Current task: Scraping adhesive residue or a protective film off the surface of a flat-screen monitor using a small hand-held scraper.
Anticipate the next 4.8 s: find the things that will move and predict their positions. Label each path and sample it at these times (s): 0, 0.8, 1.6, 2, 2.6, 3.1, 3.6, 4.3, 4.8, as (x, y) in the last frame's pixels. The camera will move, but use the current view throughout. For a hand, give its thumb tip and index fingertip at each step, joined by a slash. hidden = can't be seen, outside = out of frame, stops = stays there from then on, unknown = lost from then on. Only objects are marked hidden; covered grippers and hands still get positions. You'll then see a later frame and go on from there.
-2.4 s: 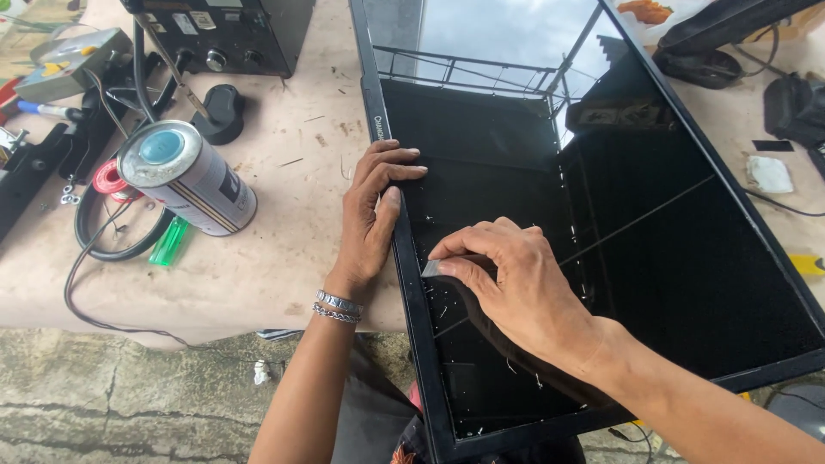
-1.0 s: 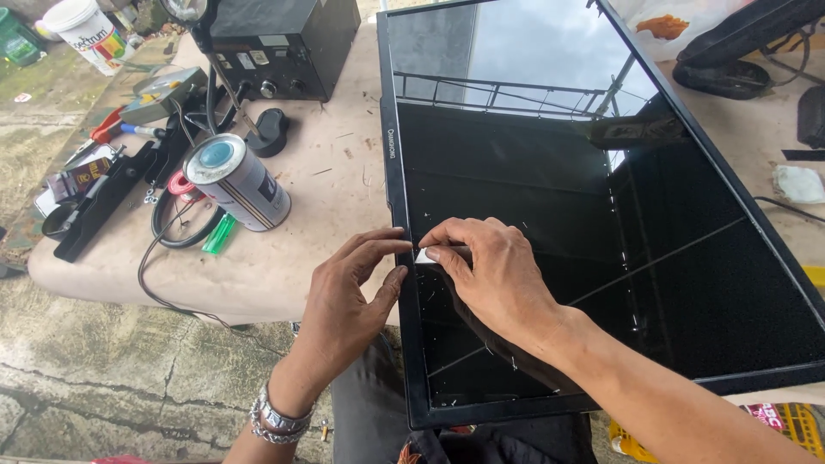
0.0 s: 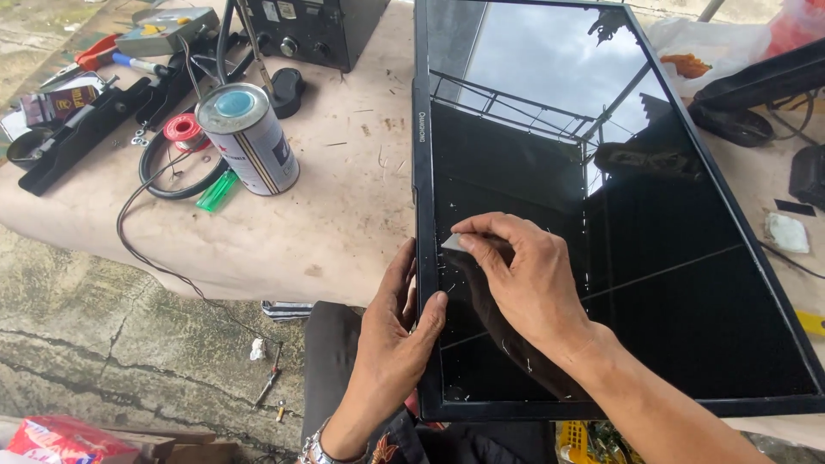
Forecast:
small metal scraper blade: (454, 242) (441, 251) (449, 250) (447, 254) (448, 252) (450, 261) (450, 255) (450, 264) (451, 254)
left hand: (441, 293)/(414, 238) (441, 294)/(411, 241) (440, 297)/(413, 239) (439, 297)/(415, 239) (441, 296)/(414, 238) (447, 299)/(419, 239) (448, 293)/(418, 235) (438, 259)/(445, 255) (426, 236)/(445, 228)
right hand: (461, 241)/(454, 230) (454, 241)/(441, 243) (451, 246)/(448, 242) (454, 251)/(447, 248) (451, 248)/(447, 245) (455, 259)/(449, 253) (454, 254)/(448, 249) (456, 269)/(453, 255) (455, 257)/(454, 245)

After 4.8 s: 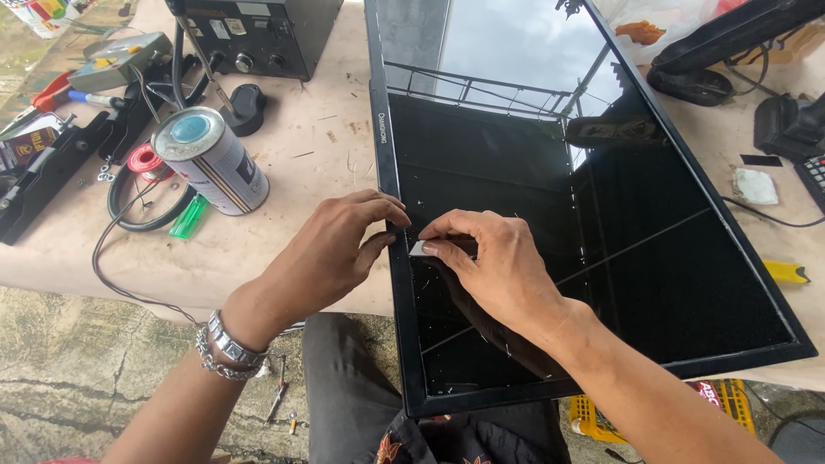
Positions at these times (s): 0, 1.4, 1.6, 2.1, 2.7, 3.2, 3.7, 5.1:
small metal scraper blade: (420, 249) (421, 259) (422, 263) (421, 252) (423, 250) (422, 259) (426, 286) (444, 282)
left hand: (392, 235)/(411, 224) (404, 256)/(406, 256) (402, 258)/(404, 256) (402, 260)/(404, 258) (404, 256)/(405, 257) (404, 257)/(407, 256) (403, 262)/(405, 263) (410, 256)/(413, 249)
right hand: (424, 252)/(422, 240) (428, 248)/(421, 249) (427, 252)/(420, 253) (428, 242)/(421, 246) (428, 240)/(422, 244) (426, 245)/(418, 253) (433, 273)/(423, 281) (456, 282)/(446, 273)

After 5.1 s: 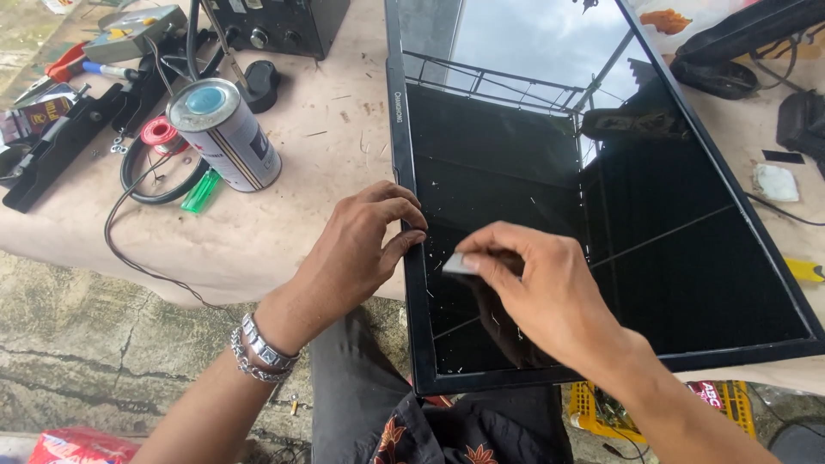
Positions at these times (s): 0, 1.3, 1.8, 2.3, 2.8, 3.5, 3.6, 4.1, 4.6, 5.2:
small metal scraper blade: (456, 264) (438, 250) (440, 270) (439, 231) (436, 241) (440, 294) (441, 303) (449, 353) (466, 291) (425, 241)
left hand: (423, 237)/(426, 229) (414, 237)/(420, 238) (418, 246)/(426, 246) (382, 243)/(384, 214) (394, 254)/(397, 228) (397, 255)/(400, 234) (397, 256)/(400, 233) (398, 258)/(403, 238) (379, 258)/(386, 231) (387, 229)/(403, 196)
right hand: (469, 265)/(459, 255) (449, 240)/(436, 245) (453, 259)/(440, 263) (447, 229)/(441, 223) (445, 239)/(437, 239) (451, 296)/(439, 284) (452, 305)/(441, 294) (460, 353)/(448, 341) (486, 305)/(470, 275) (431, 250)/(428, 230)

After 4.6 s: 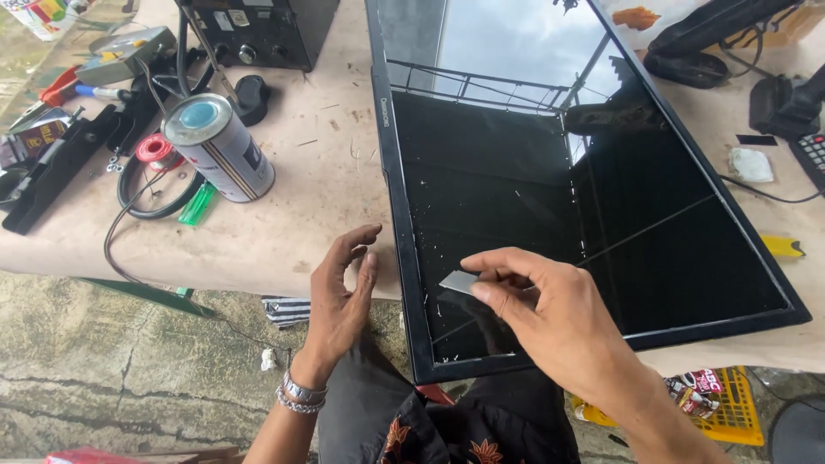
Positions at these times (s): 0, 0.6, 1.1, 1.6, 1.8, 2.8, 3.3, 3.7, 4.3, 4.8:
small metal scraper blade: (459, 282) (417, 237) (424, 219) (423, 199) (425, 211) (443, 208) (455, 233) (421, 233) (418, 191) (430, 189)
left hand: (374, 256)/(379, 230) (379, 227)/(393, 195) (376, 227)/(392, 189) (382, 228)/(395, 190) (384, 229)/(397, 191) (426, 252)/(403, 196) (374, 205)/(368, 185) (372, 218)/(373, 198) (394, 199)/(396, 154) (421, 194)/(428, 183)
right hand: (478, 295)/(462, 267) (423, 245)/(418, 226) (439, 221)/(429, 212) (434, 187)/(421, 189) (437, 200)/(422, 204) (461, 229)/(452, 218) (474, 269)/(465, 259) (427, 268)/(430, 271) (443, 220)/(442, 212) (439, 188)/(429, 179)

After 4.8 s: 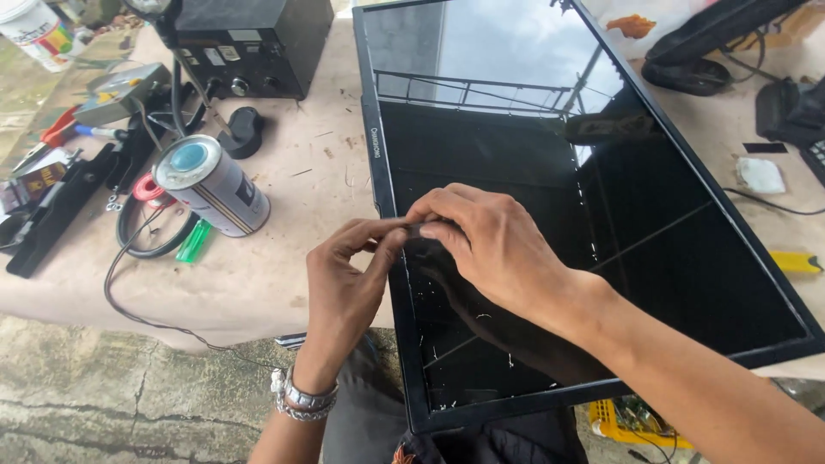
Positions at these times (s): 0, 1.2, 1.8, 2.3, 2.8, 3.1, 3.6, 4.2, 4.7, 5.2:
small metal scraper blade: (414, 229) (408, 250) (409, 255) (412, 247) (403, 291) (409, 202) (437, 264) (416, 269) (403, 274) (401, 271)
left hand: (405, 234)/(412, 222) (465, 417)/(381, 319) (463, 427)/(379, 319) (448, 429)/(369, 314) (437, 428)/(371, 316) (380, 414)/(380, 301) (385, 223)/(412, 216) (364, 139)/(382, 136) (369, 136)/(393, 127) (370, 138)/(394, 129)
right hand: (423, 229)/(413, 219) (415, 258)/(409, 247) (417, 259)/(411, 249) (426, 253)/(412, 235) (403, 274)/(400, 287) (425, 207)/(408, 194) (446, 279)/(442, 258) (416, 285)/(422, 261) (400, 293)/(412, 271) (400, 289)/(410, 269)

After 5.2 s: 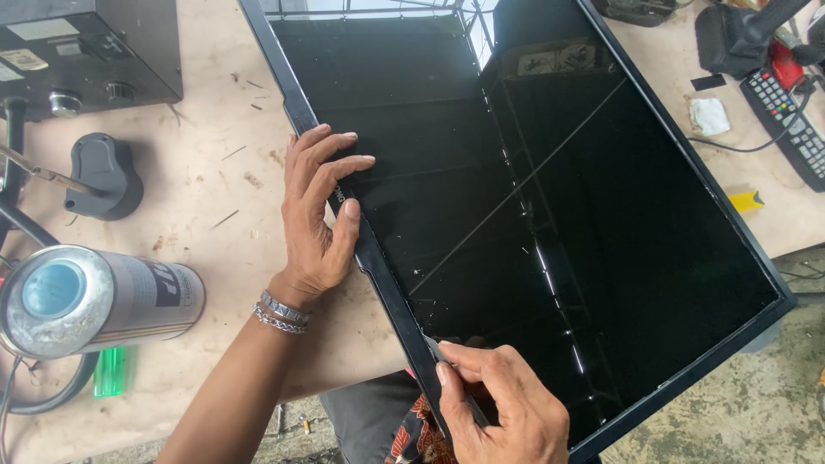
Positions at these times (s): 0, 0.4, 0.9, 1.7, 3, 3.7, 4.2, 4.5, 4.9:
small metal scraper blade: (433, 348) (428, 339) (434, 333) (433, 348) (448, 386) (476, 422) (434, 332) (434, 333) (447, 355)
right hand: (439, 370)/(444, 345) (433, 362)/(438, 342) (439, 357)/(445, 335) (437, 378)/(438, 357) (445, 426)/(460, 441) (501, 372)/(493, 349) (445, 329)/(428, 318) (445, 328)/(427, 317) (455, 340)/(436, 345)

